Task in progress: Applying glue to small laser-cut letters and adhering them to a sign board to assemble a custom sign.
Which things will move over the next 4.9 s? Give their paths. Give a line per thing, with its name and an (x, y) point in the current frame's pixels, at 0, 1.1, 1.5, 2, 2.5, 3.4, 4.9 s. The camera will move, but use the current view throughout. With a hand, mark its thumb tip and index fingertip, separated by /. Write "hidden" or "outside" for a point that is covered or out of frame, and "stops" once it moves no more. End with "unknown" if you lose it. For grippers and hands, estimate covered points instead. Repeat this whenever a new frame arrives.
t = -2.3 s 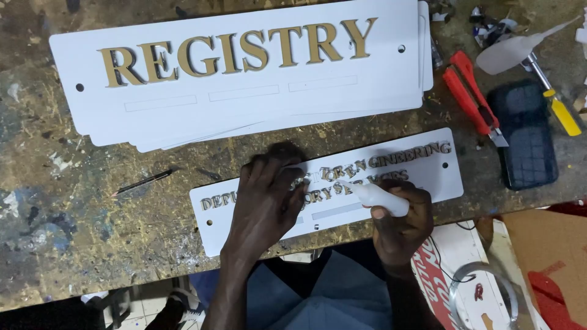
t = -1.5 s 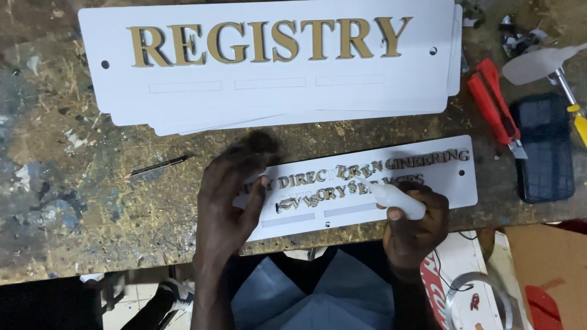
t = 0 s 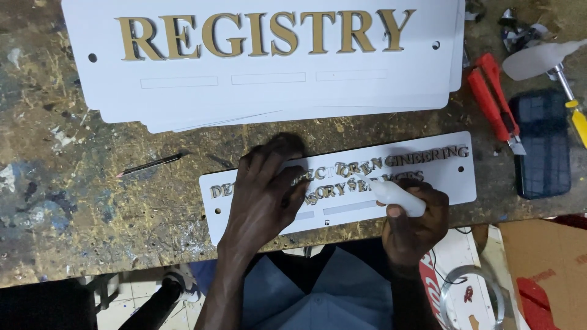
small white glue bottle: (398, 197) (398, 197) (398, 197) (399, 197) (398, 197) (402, 194) (424, 192)
small gold letter T: (339, 169) (339, 169) (339, 169) (339, 169) (339, 169) (339, 169) (351, 168)
left hand: (308, 184)/(304, 173) (307, 184)/(306, 172) (308, 183)/(307, 171) (306, 186)/(305, 172) (300, 188)/(306, 164) (236, 198)/(240, 190) (348, 176)/(350, 165)
right hand: (397, 207)/(414, 194) (395, 208)/(411, 193) (395, 209)/(413, 196) (392, 207)/(410, 197) (393, 209)/(413, 193) (400, 204)/(418, 189) (420, 200)/(441, 189)

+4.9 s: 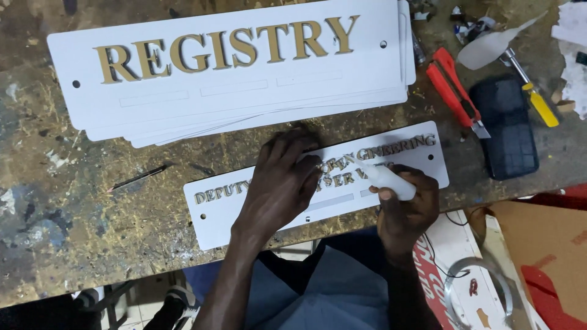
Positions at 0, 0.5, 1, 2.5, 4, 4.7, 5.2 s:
small white glue bottle: (389, 182) (390, 180) (393, 181) (363, 179) (327, 194) (318, 194) (319, 193)
small gold letter T: (324, 166) (321, 163) (319, 161) (185, 196) (207, 195) stops
small gold letter R: (338, 163) (350, 161) (337, 169) stops
small gold letter E: (343, 162) (358, 159) (347, 170) stops
small gold letter N: (349, 159) (361, 153) (347, 159) stops
left hand: (318, 173)/(319, 162) (337, 169)/(335, 159) (322, 170)/(319, 157) (185, 201)/(175, 193) (204, 201)/(198, 192) stops
right hand: (385, 189)/(405, 178) (389, 190)/(406, 177) (391, 189)/(409, 178) (353, 188)/(376, 172) (319, 197)/(332, 188) (311, 200)/(323, 189) (310, 201)/(323, 185)

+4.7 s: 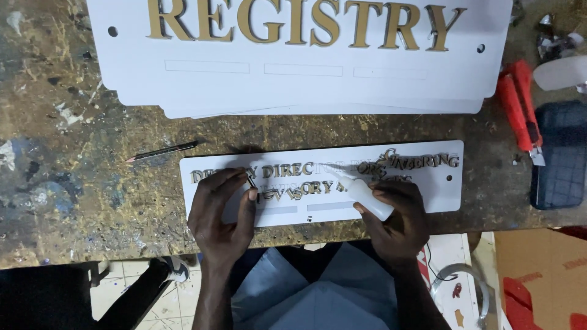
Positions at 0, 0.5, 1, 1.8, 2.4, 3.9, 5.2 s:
small white glue bottle: (368, 198) (369, 197) (370, 198) (370, 198) (368, 196) (408, 195) (410, 195)
left hand: (250, 187)/(245, 176) (248, 188)/(245, 177) (249, 189)/(246, 178) (251, 192)/(244, 175) (251, 192)/(246, 175) (319, 173)/(318, 162) (321, 175)/(321, 162)
right hand: (357, 203)/(376, 194) (356, 203)/(376, 190) (359, 204)/(378, 193) (358, 206)/(377, 196) (355, 205)/(376, 192) (403, 207)/(428, 197) (402, 207)/(429, 197)

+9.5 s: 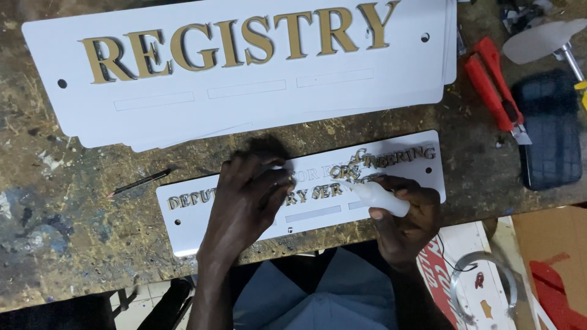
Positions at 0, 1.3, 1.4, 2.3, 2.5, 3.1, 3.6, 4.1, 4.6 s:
left hand: (289, 188)/(291, 179) (289, 188)/(290, 178) (289, 187)/(290, 179) (288, 189)/(290, 183) (287, 188)/(290, 182) (289, 189)/(290, 179) (289, 189)/(292, 177) (292, 189)/(292, 175) (327, 183)/(339, 175)

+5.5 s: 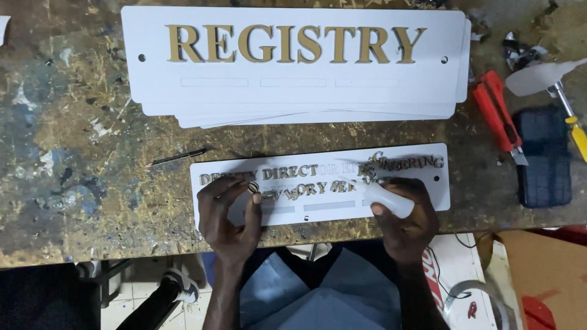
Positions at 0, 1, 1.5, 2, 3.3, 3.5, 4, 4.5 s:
small white glue bottle: (389, 199) (366, 195) (367, 196) (367, 197) (392, 195) (399, 194) (410, 193) (408, 192)
small gold letter O: (253, 187) (263, 181) (265, 180) (267, 178) (288, 183) (314, 172) (326, 167) (327, 165)
left hand: (254, 192)/(247, 186) (262, 187)/(256, 178) (265, 186)/(260, 176) (266, 187)/(261, 176) (288, 193)/(282, 182) (318, 180)/(315, 171) (324, 175)/(324, 163) (326, 174)/(325, 156)
right hand: (376, 204)/(391, 191) (356, 198)/(369, 187) (356, 199)/(370, 186) (357, 202)/(368, 187) (379, 199)/(394, 188) (386, 199)/(398, 189) (407, 202)/(418, 187) (405, 202)/(420, 189)

